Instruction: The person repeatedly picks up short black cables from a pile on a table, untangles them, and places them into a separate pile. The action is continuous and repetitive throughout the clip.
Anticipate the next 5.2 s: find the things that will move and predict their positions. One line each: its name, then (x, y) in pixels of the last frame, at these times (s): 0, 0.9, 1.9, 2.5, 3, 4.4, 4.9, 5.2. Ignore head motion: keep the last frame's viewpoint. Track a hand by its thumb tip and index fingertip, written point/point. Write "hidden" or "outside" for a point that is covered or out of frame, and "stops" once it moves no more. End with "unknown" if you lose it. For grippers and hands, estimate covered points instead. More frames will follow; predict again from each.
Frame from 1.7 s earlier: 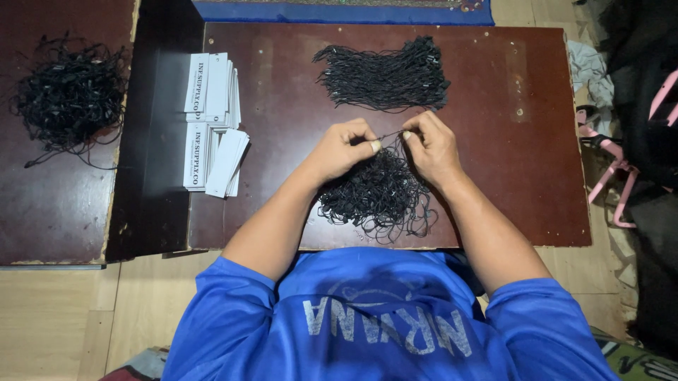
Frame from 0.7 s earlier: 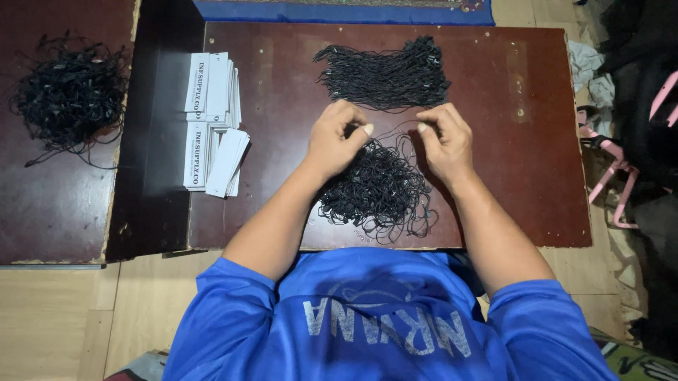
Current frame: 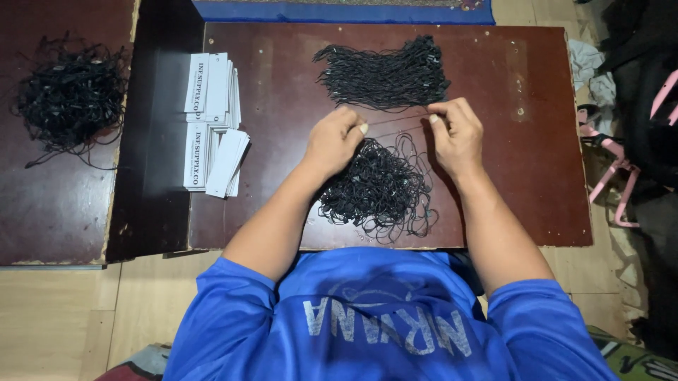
short black cable: (397, 120) (387, 115) (386, 119) (385, 116) (388, 109) hidden hidden hidden
left hand: (365, 127)/(362, 128) (340, 116)/(334, 116) (331, 126)/(337, 120) (379, 144)/(373, 136) (358, 123)/(361, 108) (357, 130)/(365, 123) (377, 145)/(386, 136) (357, 133)/(366, 126)
right hand: (435, 115)/(429, 108) (435, 120)/(434, 114) (446, 122)/(436, 119) (405, 137)/(410, 125) (431, 116)/(435, 100) (404, 134)/(402, 132) (381, 153)/(388, 148) (398, 140)/(397, 140)

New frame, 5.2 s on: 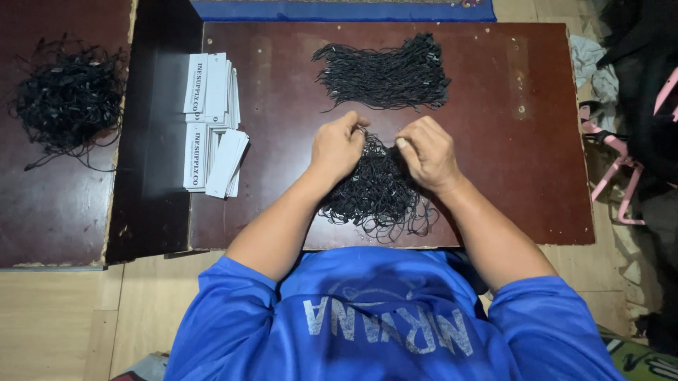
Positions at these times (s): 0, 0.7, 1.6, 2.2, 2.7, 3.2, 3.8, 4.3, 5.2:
short black cable: hidden (398, 138) (391, 129) (392, 143) (395, 131) (392, 116) (394, 112) (392, 135) (395, 109)
left hand: (358, 132)/(366, 125) (383, 148)/(384, 149) (373, 133)/(369, 137) (388, 155)/(383, 154) (379, 143)/(377, 144) (361, 119)/(360, 124) (356, 117)/(357, 122) (368, 130)/(369, 130) (353, 114)/(353, 119)
right hand: (399, 139)/(397, 139) (415, 125)/(414, 125) (415, 124)/(414, 123) (400, 133)/(401, 135) (414, 124)/(414, 124) (428, 116)/(428, 115) (438, 111)/(438, 111) (418, 123)/(418, 123) (445, 108)/(447, 107)

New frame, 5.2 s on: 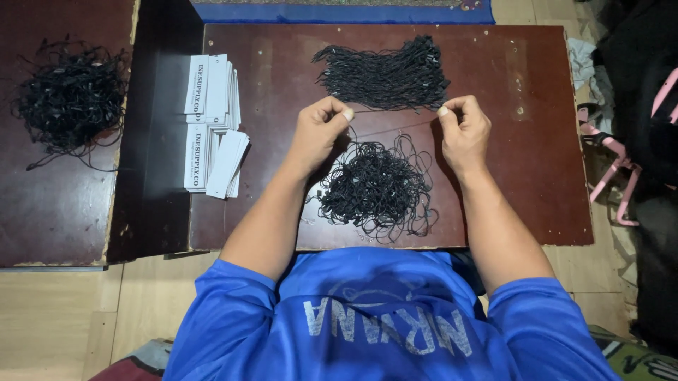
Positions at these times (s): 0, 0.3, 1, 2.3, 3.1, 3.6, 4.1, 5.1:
short black cable: (395, 110) (392, 107) (383, 117) (381, 123) (381, 124) (382, 125) (382, 125) (380, 110)
left hand: (353, 115)/(353, 120) (341, 109)/(343, 112) (331, 112)/(323, 114) (334, 115)/(327, 118) (334, 116)/(326, 118) (333, 117)/(325, 117) (331, 116)/(329, 113) (335, 119)/(335, 117)
right hand: (444, 109)/(446, 108) (448, 107)/(450, 106) (436, 117)/(437, 118) (434, 121)/(428, 120) (431, 123)/(428, 116) (430, 121)/(432, 115) (436, 118)/(433, 121) (419, 124)/(421, 114)

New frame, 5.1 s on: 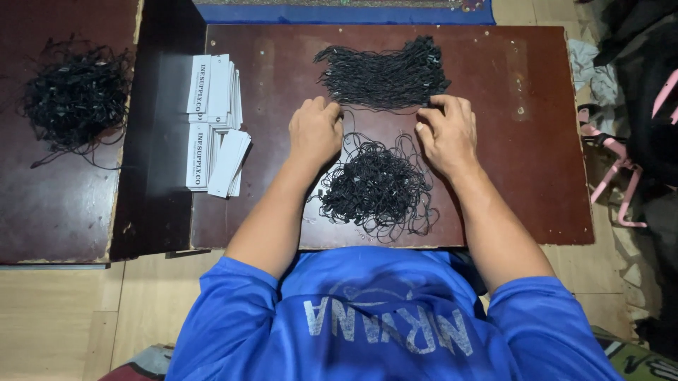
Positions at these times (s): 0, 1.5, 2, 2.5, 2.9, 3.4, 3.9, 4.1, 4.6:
left hand: (336, 120)/(336, 118) (330, 122)/(334, 116) (348, 146)/(356, 149) (311, 106)/(314, 93) (353, 141)/(357, 139) (348, 135)/(349, 131) (340, 125)/(342, 109) (339, 123)/(342, 107) (373, 147)/(365, 137)
right hand: (420, 125)/(422, 114) (404, 133)/(411, 131) (397, 146)/(398, 137) (394, 149)/(404, 149) (395, 143)/(402, 140) (397, 139)/(402, 137) (413, 128)/(417, 121) (409, 130)/(417, 113) (399, 142)/(402, 131)

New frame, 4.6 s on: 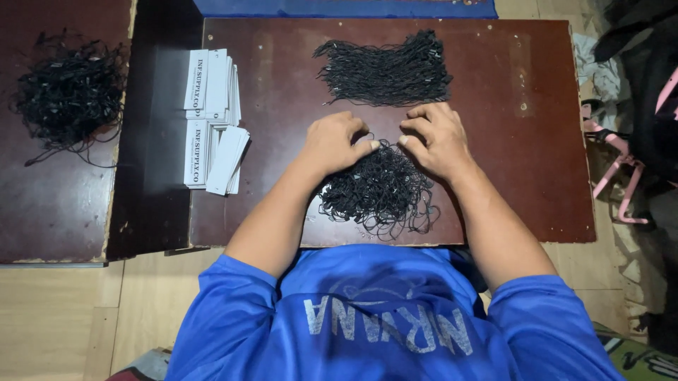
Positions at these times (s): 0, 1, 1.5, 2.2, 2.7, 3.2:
tangled bunch of black cables: (376, 187) (375, 188) (378, 180) (380, 178) (377, 172) (376, 171)
left hand: (374, 143)/(365, 133) (382, 162)/(381, 143) (380, 140)/(377, 130) (384, 170)/(386, 143) (374, 138)/(371, 134) (366, 142)/(368, 136)
right hand: (400, 138)/(403, 126) (392, 149)/(395, 139) (393, 145)/(396, 137) (396, 139)/(396, 134) stops

